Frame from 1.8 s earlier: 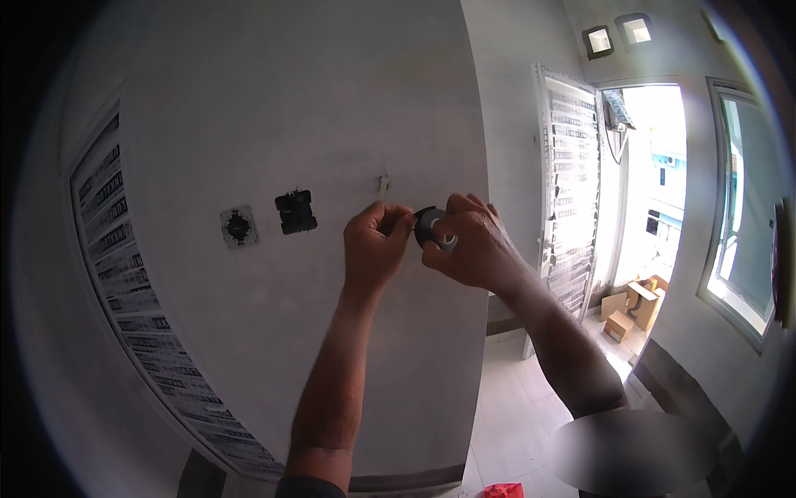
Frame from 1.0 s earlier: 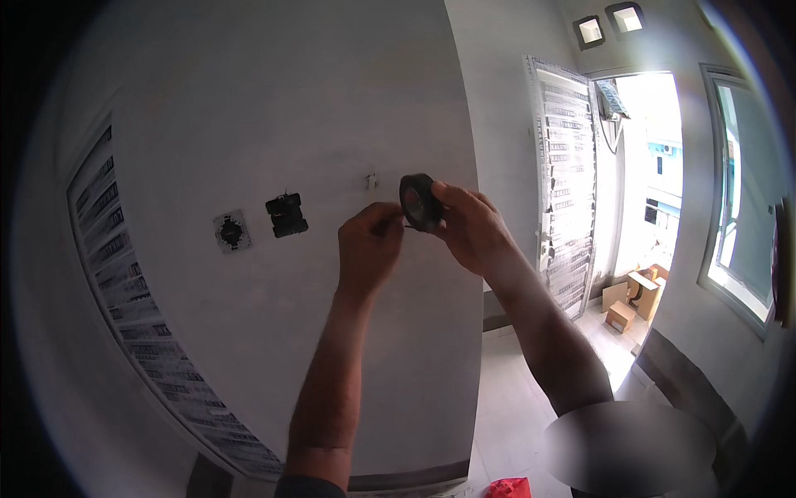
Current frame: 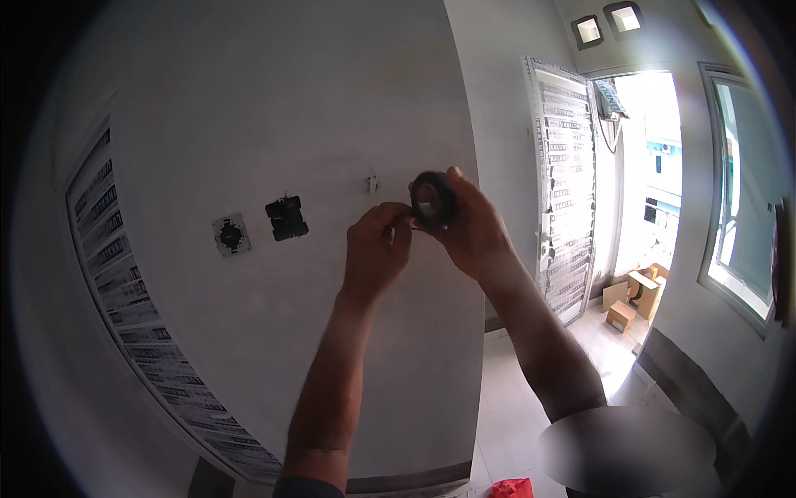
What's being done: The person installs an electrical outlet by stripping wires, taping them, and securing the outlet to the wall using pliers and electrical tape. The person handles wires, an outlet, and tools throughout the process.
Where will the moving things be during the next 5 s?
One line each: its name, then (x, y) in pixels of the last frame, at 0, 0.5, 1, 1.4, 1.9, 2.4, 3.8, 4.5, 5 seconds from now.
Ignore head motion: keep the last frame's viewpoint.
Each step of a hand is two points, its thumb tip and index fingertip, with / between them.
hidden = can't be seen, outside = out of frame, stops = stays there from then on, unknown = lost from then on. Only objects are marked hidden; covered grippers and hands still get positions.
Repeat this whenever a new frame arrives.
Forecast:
black electrical tape roll: (433, 199) (431, 208) (438, 224) (421, 391) (488, 389) (474, 289) hidden (413, 184) (408, 211)
white cable with taped wire ends: (413, 227) (414, 229) (413, 230) (408, 227) (385, 221) (374, 211) (379, 200) (374, 192) (382, 198)
left hand: (411, 217)/(407, 212) (414, 213)/(411, 210) (410, 215)/(414, 209) (405, 211)/(404, 210) (382, 193)/(380, 197) (378, 229)/(375, 196) (378, 219)/(375, 203) (371, 198)/(365, 198) (383, 199)/(360, 205)
right hand: (445, 192)/(427, 188) (434, 214)/(419, 198) (422, 232)/(427, 217) (407, 406)/(403, 383) (485, 395)/(478, 392) (455, 276)/(450, 267) (405, 217)/(409, 211) (388, 194)/(382, 185) (391, 204)/(389, 219)

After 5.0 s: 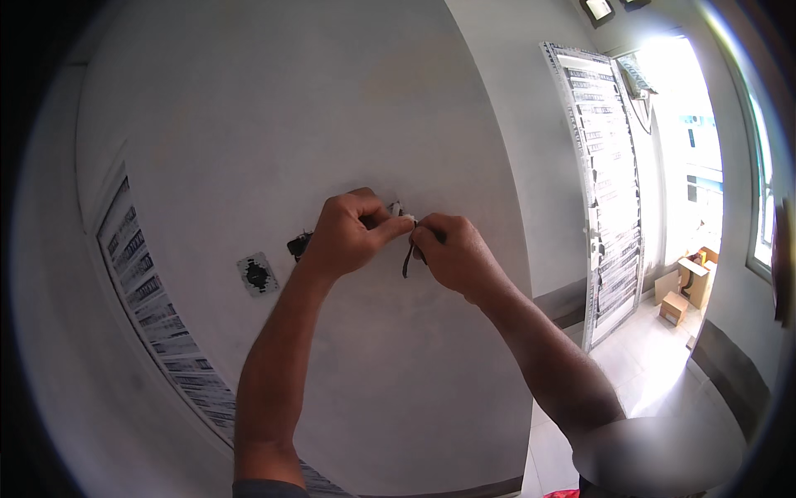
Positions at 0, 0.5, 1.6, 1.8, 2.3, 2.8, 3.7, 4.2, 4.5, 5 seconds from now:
black electrical tape roll: (438, 234) (459, 228) (439, 246) (435, 249) (449, 229) (544, 305) outside outside outside outside
white cable with taped wire ends: (409, 222) (405, 220) (397, 226) (398, 229) (405, 229) (401, 236) stops
left hand: (408, 225)/(384, 234) (382, 251)/(384, 236) (396, 229)/(403, 239) (389, 244)/(395, 244) (403, 233)/(411, 236) (309, 278)/(305, 276) outside outside outside outside
right hand: (418, 230)/(418, 245) (439, 221)/(433, 216) (414, 241)/(416, 241) (415, 243)/(414, 233) (422, 228)/(426, 225) (515, 308)/(517, 289) outside outside outside outside

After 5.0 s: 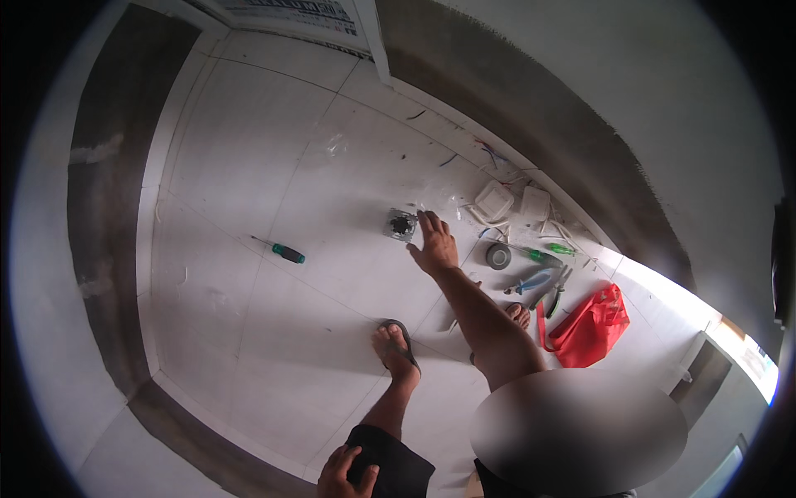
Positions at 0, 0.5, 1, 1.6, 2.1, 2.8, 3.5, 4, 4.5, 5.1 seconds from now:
outlet module with metal frame: (399, 224) (393, 310) (432, 370) (418, 366) (434, 476) hidden hidden hidden hidden hidden
green and black pliers: (553, 290) (553, 290) (553, 290) (556, 281) (629, 372) hidden hidden hidden hidden hidden
left hand: (374, 465)/(358, 448) (376, 430)/(348, 405) (428, 371)/(421, 343) (390, 359)/(418, 338) (366, 429)/(430, 370) unknown
right hand: (411, 247)/(421, 213) (398, 332)/(396, 295) (536, 288)/(556, 277) (548, 281)/(548, 287) (626, 397)/(629, 375) unknown

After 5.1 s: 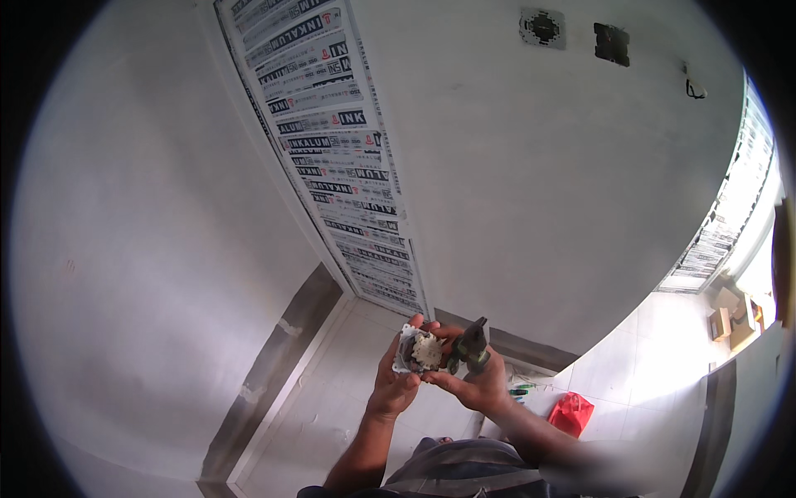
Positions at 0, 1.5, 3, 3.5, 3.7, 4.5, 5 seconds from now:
outlet module with metal frame: (420, 351) (462, 283) (518, 125) (504, 156) (498, 166) (494, 135) (461, 160)
green and black pliers: (470, 349) (509, 340) (588, 212) (555, 289) (555, 294) (554, 311) (528, 316)
left hand: (414, 377)/(420, 318) (438, 275)/(484, 263) (480, 105)/(532, 100) (469, 142)/(513, 130) (467, 156)/(505, 141) (467, 113)/(495, 115) (421, 144)/(470, 137)
right hand: (427, 380)/(441, 331) (517, 365)/(495, 352) (596, 235)/(570, 218) (561, 299)/(549, 299) (549, 339)/(543, 338) (555, 321)/(546, 320) (528, 329)/(522, 330)

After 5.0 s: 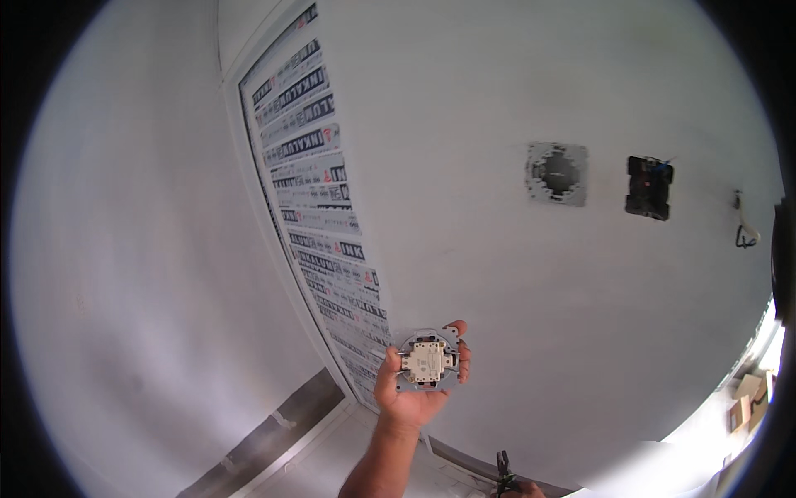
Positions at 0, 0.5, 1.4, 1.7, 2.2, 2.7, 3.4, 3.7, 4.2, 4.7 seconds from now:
outlet module with metal frame: (428, 361) (400, 372) (393, 375) (390, 373) (394, 374) (378, 370) (426, 367) (426, 369) (440, 362) (446, 361)
green and black pliers: (505, 478) (486, 476) (481, 475) (481, 474) (483, 476) (545, 385) (648, 253) (646, 250) (650, 251) (645, 256)
left hand: (377, 347)/(451, 324) (356, 363)/(419, 341) (349, 369)/(411, 342) (349, 367)/(407, 341) (351, 366)/(407, 340) (341, 355)/(398, 338) (393, 356)/(431, 330) (395, 359)/(432, 333) (410, 351)/(451, 327) (414, 350)/(451, 327)
right hand: (501, 491)/(496, 490) (480, 488)/(476, 487) (476, 487)/(474, 480) (475, 485)/(473, 479) (477, 487)/(476, 481) (543, 416)/(531, 390) (656, 291)/(626, 262) (654, 287)/(622, 260) (655, 286)/(626, 261) (645, 285)/(628, 267)

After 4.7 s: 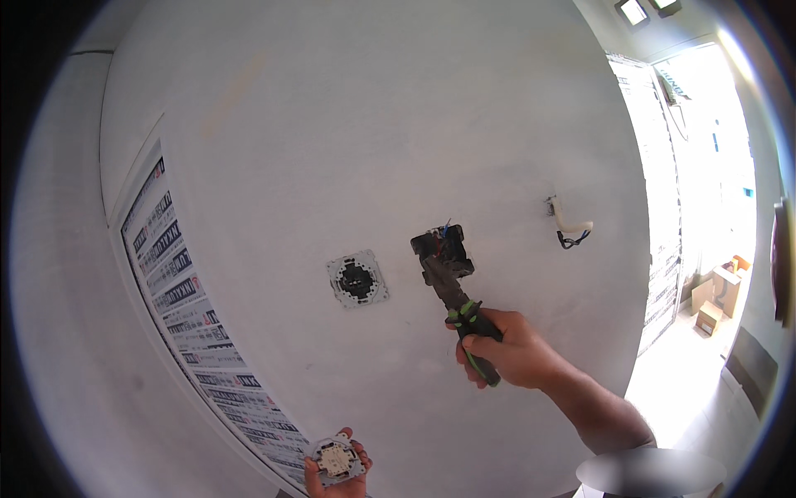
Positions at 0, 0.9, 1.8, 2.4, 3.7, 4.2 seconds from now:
outlet module with metal frame: (336, 459) (344, 359) (381, 278) (387, 269) (393, 273) (408, 252)
green and black pliers: (464, 315) (462, 319) (448, 324) (443, 327) (440, 327) (451, 331)
left hand: (301, 458)/(332, 430) (331, 365)/(334, 324) (375, 268)/(349, 239) (393, 260)/(352, 232) (363, 237)/(371, 241) (420, 250)/(380, 226)
right hand: (470, 342)/(453, 331) (473, 345)/(450, 333) (461, 356)/(433, 340) (457, 359)/(435, 345) (450, 360)/(441, 333) (470, 362)/(446, 357)

